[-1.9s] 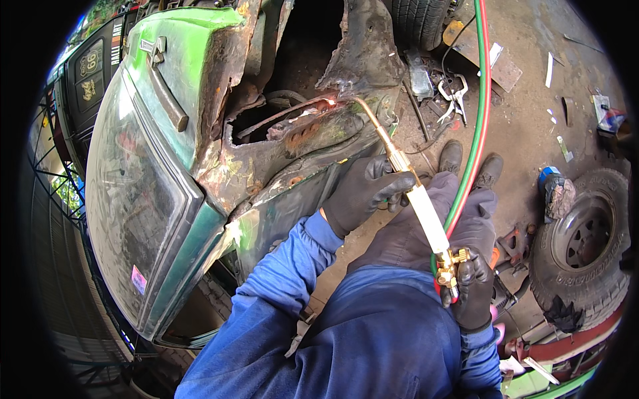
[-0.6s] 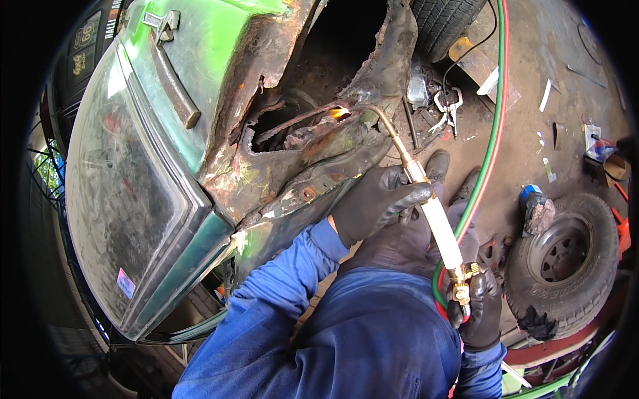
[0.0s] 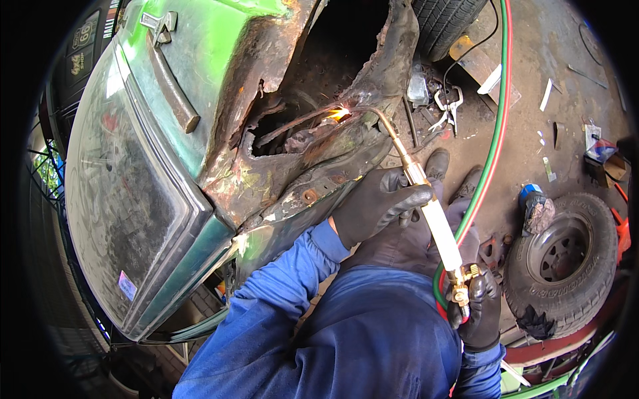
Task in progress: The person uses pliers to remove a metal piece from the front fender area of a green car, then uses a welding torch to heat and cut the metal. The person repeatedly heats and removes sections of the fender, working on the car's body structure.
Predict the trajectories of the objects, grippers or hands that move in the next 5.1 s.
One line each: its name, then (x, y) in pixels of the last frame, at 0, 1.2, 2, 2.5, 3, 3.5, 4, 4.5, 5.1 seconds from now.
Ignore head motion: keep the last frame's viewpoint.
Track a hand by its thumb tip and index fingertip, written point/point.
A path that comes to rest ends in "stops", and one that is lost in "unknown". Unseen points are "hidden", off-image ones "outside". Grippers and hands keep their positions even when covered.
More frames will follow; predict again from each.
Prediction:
brass welding torch with hoses: (429, 201) (427, 202) (426, 202) (426, 203) (427, 203) (426, 202) (426, 201) (451, 211) (566, 201)
green lighter: hidden hidden hidden hidden hidden (396, 214) (398, 213) (421, 211) (440, 210)
left hand: (425, 190)/(425, 200) (422, 189)/(421, 199) (422, 190)/(420, 198) (421, 189)/(420, 198) (420, 186)/(419, 199) (420, 184)/(418, 199) (419, 183)/(419, 196) (421, 206)/(422, 211) (461, 209)/(451, 212)
right hand: (484, 276)/(458, 277) (483, 273)/(457, 280) (484, 275)/(456, 278) (483, 275)/(455, 271) (484, 274)/(455, 268) (485, 271)/(456, 268) (485, 270)/(457, 266) (505, 279)/(485, 275) (604, 280)/(575, 269)

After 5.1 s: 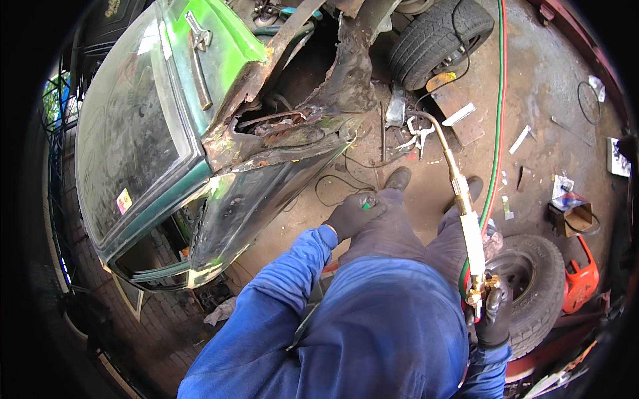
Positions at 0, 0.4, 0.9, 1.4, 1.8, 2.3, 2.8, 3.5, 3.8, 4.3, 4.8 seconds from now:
brass welding torch with hoses: (467, 214) (540, 208) (493, 150) (482, 121) (524, 100) (517, 108) (510, 115) (508, 118) (505, 122) (504, 132) (502, 117)
green lighter: (367, 205) (400, 204) (398, 186) (356, 123) (355, 100) (379, 114) (361, 98) (355, 101) (360, 98) (415, 144) hidden
left hand: (384, 208)/(378, 210) (418, 209)/(408, 210) (406, 186)/(404, 183) (350, 117)/(325, 111) (348, 96)/(314, 107) (370, 106)/(348, 106) (355, 94)/(319, 104) (347, 93)/(310, 109) (353, 92)/(316, 102) (407, 134)/(387, 129) (470, 185)/(461, 181)
right hand: (501, 292)/(476, 279) (557, 307)/(541, 283) (567, 266)/(556, 231) (574, 204)/(566, 173) (590, 122)/(582, 115) (567, 120)/(564, 117) (557, 129)/(555, 125) (553, 132)/(552, 127) (553, 137)/(550, 132) (548, 146)/(547, 142) (555, 131)/(550, 127)

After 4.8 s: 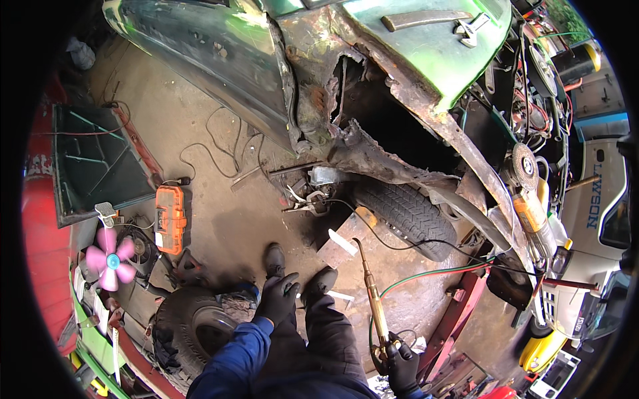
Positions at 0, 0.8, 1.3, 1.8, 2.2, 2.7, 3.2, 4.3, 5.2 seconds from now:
brass welding torch with hoses: (374, 297) (478, 307) (518, 311) (472, 336) (401, 337) (450, 345) (475, 346) (487, 349) (461, 360)
green lighter: hidden hidden (413, 65) (425, 45) (414, 41) (414, 41) (408, 33) (473, 211) (478, 310)
left hand: (298, 285)/(296, 275) (288, 262)/(278, 250) (427, 74)/(440, 50) (442, 67)/(456, 37) (319, 279)/(321, 266) (403, 135)/(415, 113) (391, 32)/(402, 25) (479, 213)/(492, 192) (509, 267)/(499, 313)
right hand: (390, 344)/(387, 336) (474, 393)/(469, 367) outside/(489, 367) outside/(454, 390) (407, 393)/(406, 379) outside/(447, 388) outside/(458, 390) outside/(460, 391) outside/(448, 394)

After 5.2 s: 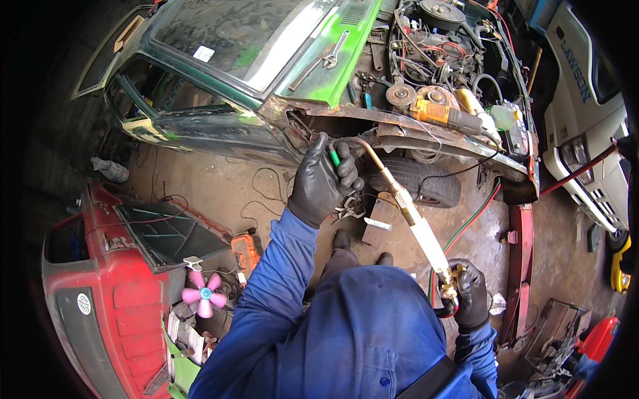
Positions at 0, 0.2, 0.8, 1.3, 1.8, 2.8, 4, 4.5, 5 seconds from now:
brass welding torch with hoses: (414, 219) (414, 223) (402, 233) (389, 220) (377, 221) (381, 217) (388, 217) (385, 213) (394, 240)
green lighter: (334, 157) (332, 167) (377, 278) hidden hidden hidden hidden hidden hidden
left hand: (322, 136)/(341, 152) (322, 148)/(344, 165) (398, 290)/(400, 271) (399, 300)/(411, 276) (378, 303)/(393, 285) (376, 304)/(395, 283) (379, 303)/(401, 282) (378, 297)/(401, 273) (327, 101)/(327, 92)
right hand: (466, 273)/(445, 269) (464, 274)/(444, 271) (446, 276)/(430, 276) (427, 276)/(415, 269) (407, 288)/(400, 277) (409, 284)/(398, 280) (413, 284)/(406, 276) (411, 277)/(405, 272) (416, 284)/(411, 285)

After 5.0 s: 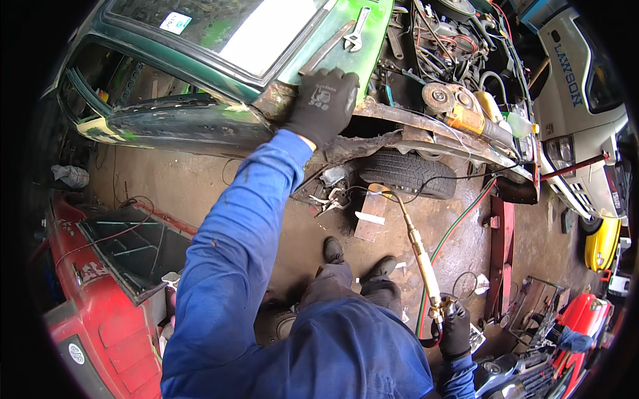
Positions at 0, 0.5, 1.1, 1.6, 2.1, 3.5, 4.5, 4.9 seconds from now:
brass welding torch with hoses: (420, 255) (435, 256) (428, 259) (426, 260) (419, 257) (405, 247) stops
shiny sheet metal strip: (369, 217) (369, 217) (369, 217) (357, 220) (312, 210) (306, 129) (323, 130) (320, 123)
left hand: (351, 95)/(351, 83) (337, 116)/(330, 99) (350, 220)/(345, 224) (349, 217)/(347, 218) (297, 209)/(297, 200) (316, 134)/(307, 113) (306, 127)/(306, 115) (296, 125)/(299, 117)
right hand: (451, 302)/(439, 299) (463, 293)/(453, 292) (452, 282)/(446, 286) (447, 287)/(444, 285) (446, 289)/(440, 287) (439, 278)/(430, 281) stops

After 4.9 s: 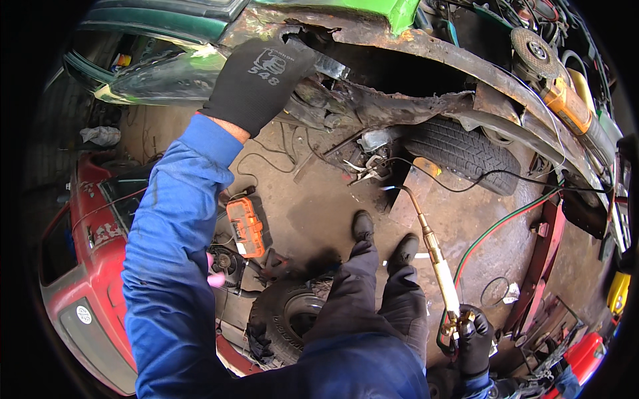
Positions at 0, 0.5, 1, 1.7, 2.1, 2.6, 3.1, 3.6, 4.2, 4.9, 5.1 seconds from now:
brass welding torch with hoses: (439, 261) (436, 263) (423, 265) (429, 267) (407, 265) (412, 263) (413, 258) (417, 257) (418, 244) stops
shiny sheet metal strip: (324, 63) (314, 64) (299, 82) (322, 81) (323, 68) (328, 66) (332, 68) (335, 67) (326, 66) stops
left hand: (301, 70)/(305, 59) (283, 67)/(305, 50) (258, 78)/(273, 68) (286, 90)/(310, 72) (288, 75)/(311, 62) (290, 71)/(307, 61) (299, 73)/(309, 66) (300, 77)/(313, 68) (291, 86)/(304, 70) stops
right hand: (468, 320)/(460, 311) (466, 322)/(456, 314) (449, 326)/(442, 315) (452, 329)/(444, 317) (433, 326)/(422, 318) (433, 322)/(424, 313) (438, 317)/(426, 308) (444, 315)/(432, 307) (447, 306)/(433, 300) (455, 297)/(441, 294) (456, 296)/(442, 294)

